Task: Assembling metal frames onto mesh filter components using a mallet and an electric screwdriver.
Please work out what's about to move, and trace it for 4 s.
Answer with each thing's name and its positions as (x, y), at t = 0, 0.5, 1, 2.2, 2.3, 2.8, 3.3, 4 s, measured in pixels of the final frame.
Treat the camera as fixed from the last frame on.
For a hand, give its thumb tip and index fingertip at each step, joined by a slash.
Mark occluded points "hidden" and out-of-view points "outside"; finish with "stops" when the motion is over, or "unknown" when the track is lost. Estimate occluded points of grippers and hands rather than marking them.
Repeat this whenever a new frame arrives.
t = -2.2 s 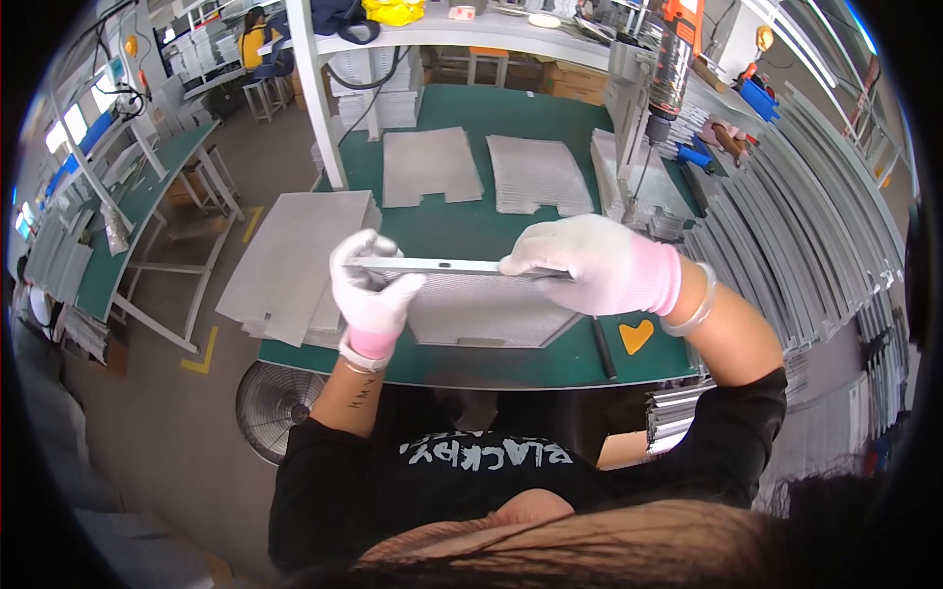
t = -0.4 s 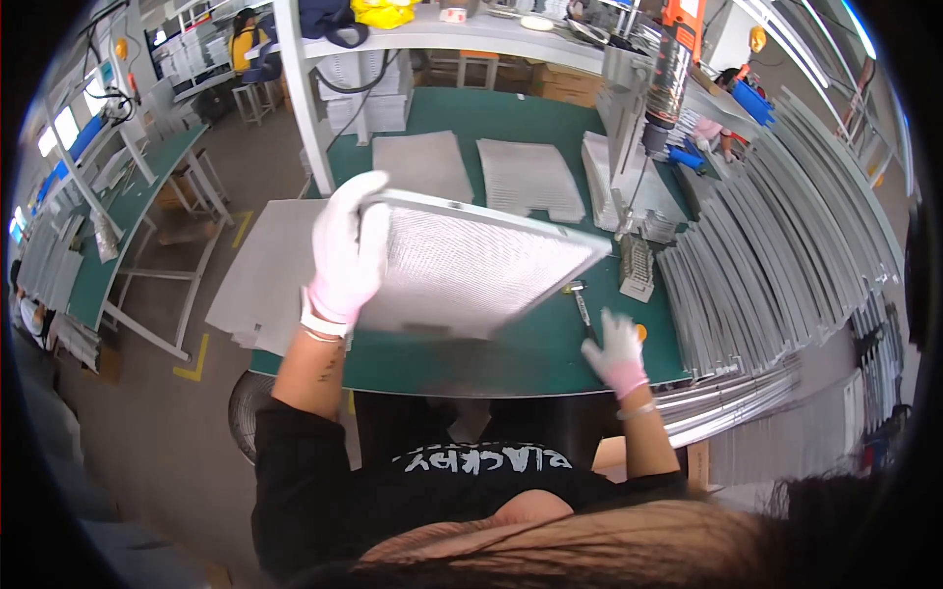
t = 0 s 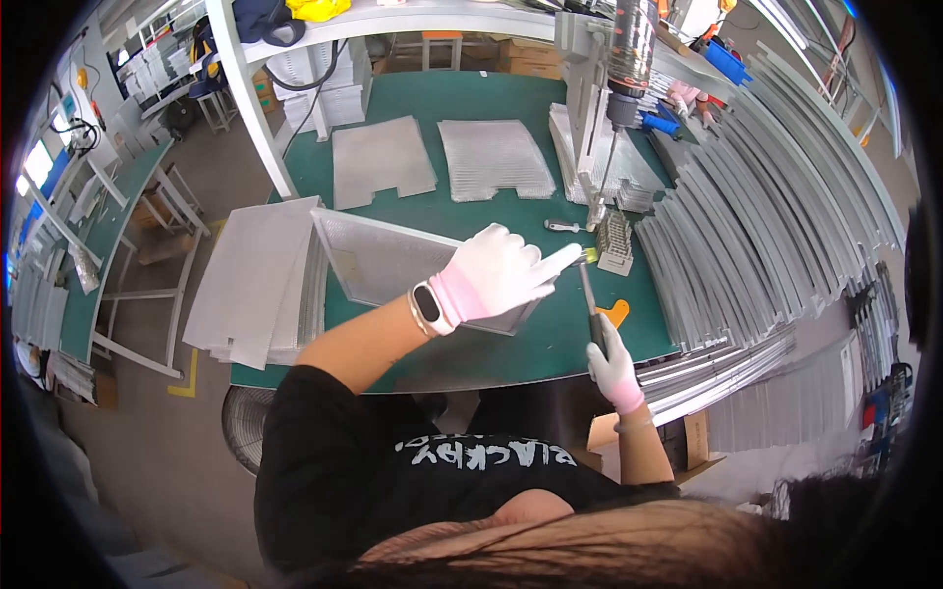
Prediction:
yellow-faced mallet with black handle: (592, 302) (706, 282) (601, 309) (613, 291) (652, 270) (576, 323) (569, 320) (569, 320)
orange electric screwdriver with screw feeder: (629, 62) (629, 62) (629, 62) (629, 62) (629, 62) (629, 62) (610, 64) (596, 103)
left hand: (543, 281)/(564, 255) (536, 283)/(539, 236) (530, 298)/(532, 252) (532, 285)/(532, 246) (535, 287)/(529, 250) (542, 299)/(516, 307) (545, 281)/(521, 291) (556, 268)/(549, 262)
right hand: (597, 347)/(606, 315) (664, 359)/(686, 314) (635, 377)/(641, 335) (658, 357)/(650, 313) (668, 352)/(672, 307) (593, 359)/(595, 325) (614, 8)/outside (618, 56)/(597, 75)

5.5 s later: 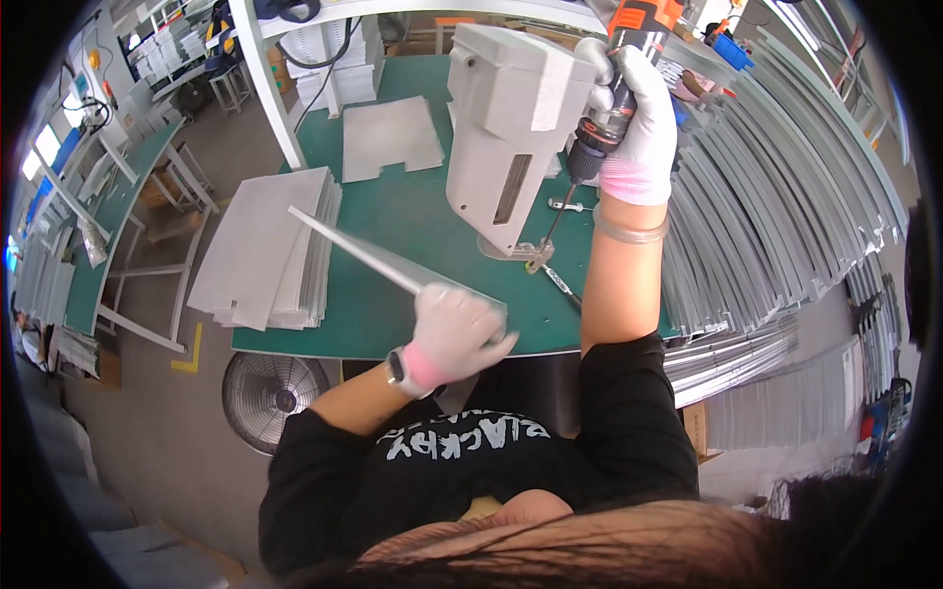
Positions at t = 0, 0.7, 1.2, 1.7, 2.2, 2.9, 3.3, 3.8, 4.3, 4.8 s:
metal-framed mesh filter: (401, 272) (460, 351) (501, 388) (511, 387) (513, 387) (420, 271) (431, 311) (759, 228) (860, 127) hidden
orange electric screwdriver with screw feeder: (616, 91) (574, 121) (557, 184) (535, 223) (529, 222) (678, 16) outside stops
notched mesh sheet: (253, 247) (253, 247) (253, 247) (253, 247) (253, 247) (253, 247) (253, 247) (253, 247) (269, 232) (256, 168)
left hand: (501, 339)/(480, 333) (426, 321)/(420, 307) (491, 370)/(496, 347) (500, 373)/(501, 347) (494, 373)/(497, 345) (390, 177)/(372, 178) (460, 222)/(433, 216) (278, 293)/(244, 271) (271, 287)/(245, 277) (248, 300)/(230, 265)
right hand: (629, 55)/(605, 49) (573, 104)/(547, 52) (562, 188)/(533, 119) (513, 264)/(500, 199) (505, 273)/(486, 208) (656, 35)/(699, 0) (544, 233)/(521, 157) (854, 366)/(881, 338) unknown

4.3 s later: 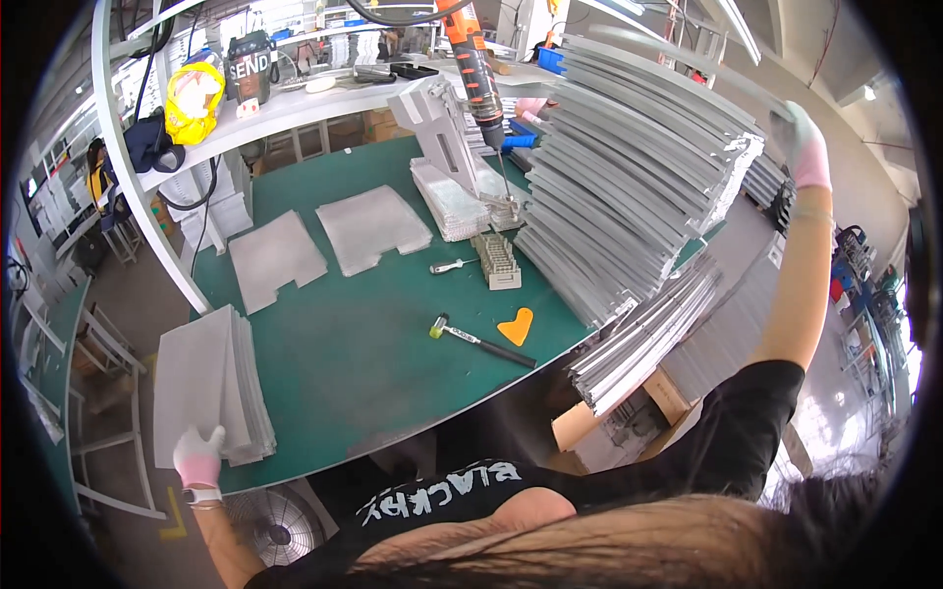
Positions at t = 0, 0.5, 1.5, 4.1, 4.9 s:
notched mesh sheet: (194, 383) (164, 320) (327, 365) (330, 373) (330, 373)
notched mesh sheet: hidden hidden hidden (424, 211) (388, 278)
notched mesh sheet: hidden hidden hidden (396, 228) (371, 298)
left hand: (215, 433)/(189, 431) (201, 447)/(174, 420) (352, 412)/(325, 385) (249, 311)/(238, 296) (242, 321)/(229, 300)
right hand: (780, 110)/(773, 115) (648, 235)/(641, 213) (302, 271)/(311, 255) (464, 286)/(454, 268) (462, 314)/(456, 295)

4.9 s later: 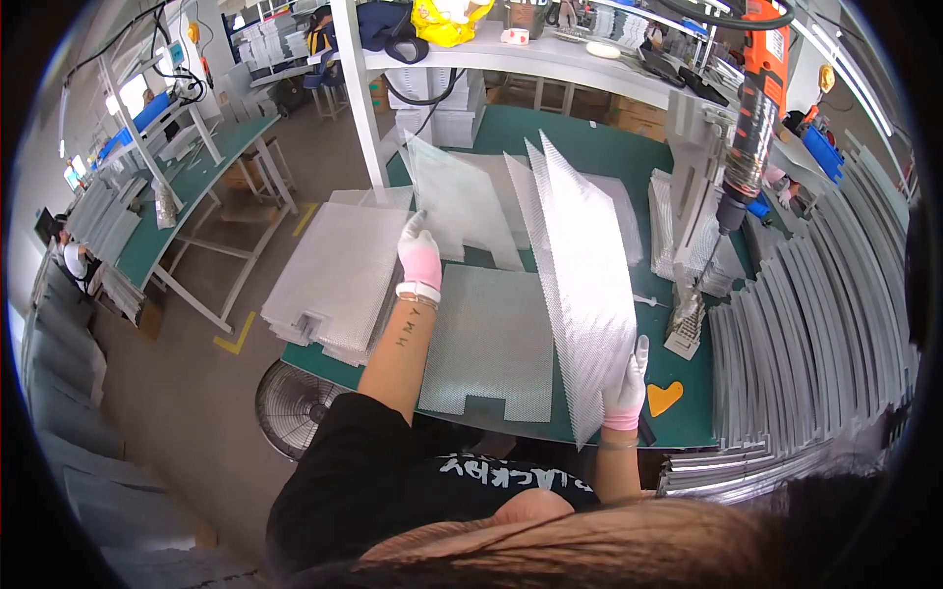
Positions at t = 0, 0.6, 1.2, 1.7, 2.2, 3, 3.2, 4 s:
notched mesh sheet: (463, 200) (457, 198) (472, 152) (492, 200) (487, 201) (467, 200) stops
notched mesh sheet: (589, 280) (567, 301) (598, 310) (641, 320) (596, 334) (585, 327) (585, 331) (505, 339)
notched mesh sheet: (563, 287) (559, 316) (589, 325) (620, 336) (588, 346) (577, 338) (578, 341) (519, 344)
left hand: (426, 234)/(424, 208) (404, 237)/(407, 215) (396, 175)/(402, 155) (463, 223)/(468, 204) (480, 247)/(477, 231) (471, 243)/(467, 232) (476, 240)/(474, 231) (444, 313)/(446, 303)
right hand: (632, 357)/(639, 335) (639, 368)/(646, 346) (659, 386)/(665, 368) (675, 410)/(684, 389) (659, 396)/(666, 377) (644, 390)/(650, 375) (643, 394)/(649, 378) (580, 381)/(589, 361)

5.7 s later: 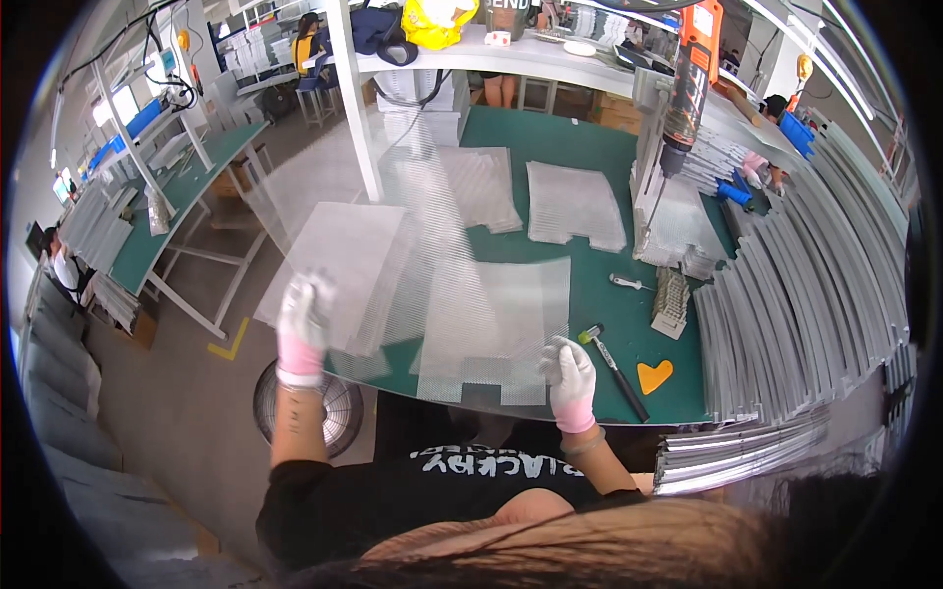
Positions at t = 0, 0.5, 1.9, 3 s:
notched mesh sheet: (361, 236) (333, 275) (319, 276) (319, 276)
notched mesh sheet: (504, 330) (515, 326) (486, 321) (486, 333)
left hand: (308, 292)/(312, 278) (280, 266)/(261, 240) (440, 361)/(432, 323) (442, 369)/(441, 336)
right hand: (563, 349)/(552, 340) (581, 360)/(572, 351) (532, 369)/(544, 338) (552, 283)/(558, 277)

